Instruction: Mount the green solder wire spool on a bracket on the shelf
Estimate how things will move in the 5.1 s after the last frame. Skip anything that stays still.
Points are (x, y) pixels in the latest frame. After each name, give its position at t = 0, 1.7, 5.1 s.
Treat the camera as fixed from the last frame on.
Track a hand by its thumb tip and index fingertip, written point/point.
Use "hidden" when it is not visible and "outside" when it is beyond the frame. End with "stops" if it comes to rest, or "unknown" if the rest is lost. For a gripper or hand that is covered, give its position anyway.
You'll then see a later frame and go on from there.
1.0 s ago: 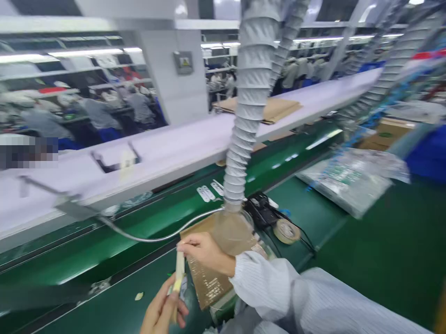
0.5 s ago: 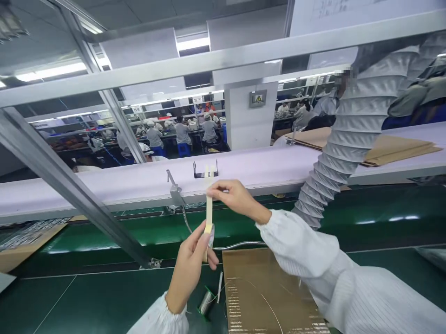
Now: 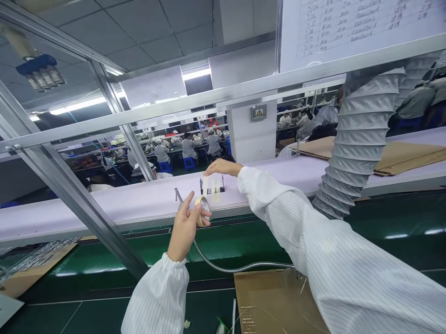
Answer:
roll of beige masking tape: (203, 211) (207, 195) (204, 199)
left hand: (202, 202)/(192, 193) (210, 180)/(211, 188) (203, 182)/(206, 192)

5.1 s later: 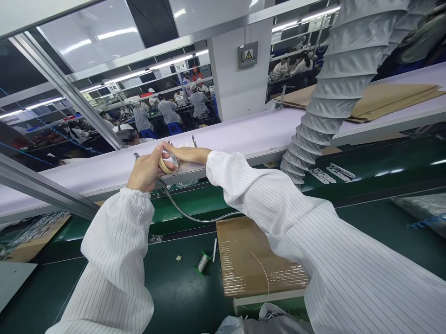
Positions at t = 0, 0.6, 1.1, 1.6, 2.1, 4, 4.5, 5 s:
roll of beige masking tape: (169, 163) (169, 163) (169, 162) hidden hidden hidden (158, 255) (187, 312)
left hand: (162, 144)/(169, 155) (164, 148)/(172, 156) (165, 143)/(170, 153) (180, 159)/(182, 153) (179, 162)/(176, 160) unknown
right hand: (159, 139)/(172, 162) (163, 146)/(176, 166) (166, 148)/(179, 167) (180, 161)/(183, 167) (183, 163)/(177, 160) (180, 162)/(178, 165) (179, 166)/(178, 171) (167, 179)/(170, 166)

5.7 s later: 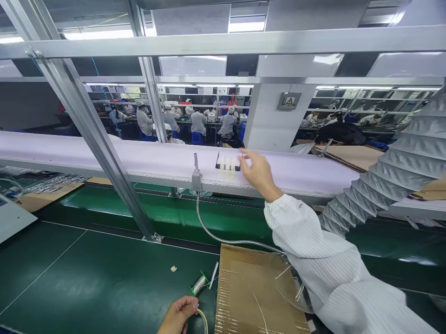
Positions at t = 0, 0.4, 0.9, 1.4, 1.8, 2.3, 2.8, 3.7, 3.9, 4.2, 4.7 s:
roll of beige masking tape: (197, 323) (197, 329) outside outside outside outside outside (191, 310) (186, 300) (194, 326) outside
left hand: (200, 297)/(199, 306) (195, 302)/(194, 307) outside (195, 333)/outside outside outside outside (197, 322)/(197, 329) (195, 311)/(196, 307) (193, 301)/(195, 332) (193, 317)/outside
right hand: (235, 158)/(236, 152) (238, 159)/(237, 156) (237, 162)/(237, 156) (237, 159)/(243, 151) (237, 159)/(238, 156) (238, 160)/(242, 147) (240, 161)/(237, 152) (209, 173)/(219, 170) stops

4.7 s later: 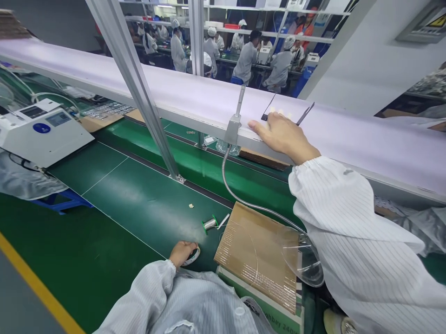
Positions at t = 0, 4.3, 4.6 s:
short silver metal rod: (223, 221) hidden (427, 90)
right hand: (251, 123)/(261, 123) (225, 222)/(225, 220) (422, 107)/(392, 114)

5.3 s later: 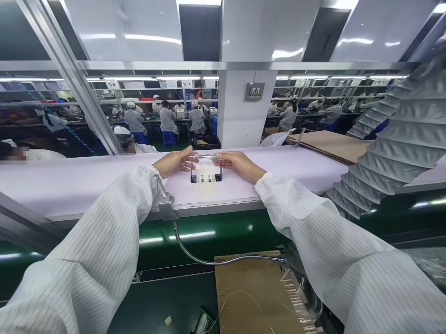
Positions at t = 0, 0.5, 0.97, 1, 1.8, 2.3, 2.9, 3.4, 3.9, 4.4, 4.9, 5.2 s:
short silver metal rod: (206, 155) (207, 162) (206, 163) (206, 164) (206, 164) (207, 166) (207, 167) (206, 168) (204, 167) (203, 166) (204, 167) (200, 169)
left hand: (195, 150)/(199, 155) (199, 156)/(201, 158) (198, 155)/(201, 159) (198, 154)/(200, 159) (197, 175)/(202, 169) (198, 175)/(201, 171) (196, 177)/(201, 167) (194, 176)/(200, 170) (194, 177)/(195, 175) (194, 177)/(189, 176) (194, 176)/(194, 176) (194, 176)/(199, 168)
right hand: (217, 154)/(212, 154) (217, 149)/(210, 158) (215, 155)/(208, 161) (213, 159)/(207, 162) (208, 166)/(205, 163) (209, 166)/(205, 165) (206, 170)/(203, 168) (205, 171)/(204, 168) (203, 168)/(202, 165) (202, 168)/(197, 164) (203, 169)/(200, 168) (202, 172)/(198, 170)

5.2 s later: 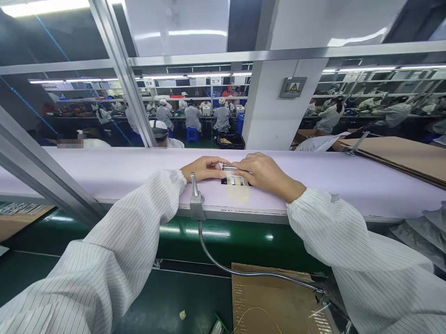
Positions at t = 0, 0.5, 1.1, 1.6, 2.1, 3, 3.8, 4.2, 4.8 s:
short silver metal rod: (233, 168) (239, 166) (237, 165) (239, 165) (242, 164) (238, 159) (239, 159) (239, 152) (239, 155)
left hand: (227, 175)/(231, 166) (228, 174)/(226, 173) (228, 174)/(228, 171) (228, 170)/(227, 165) (218, 154)/(217, 147) (228, 176)/(228, 173) stops
right hand: (235, 171)/(229, 169) (244, 171)/(244, 166) (243, 168)/(242, 166) (249, 176)/(248, 169) (240, 173)/(241, 158) (233, 161)/(234, 157) (231, 165)/(232, 163) (233, 156)/(233, 157) (234, 161)/(235, 161)

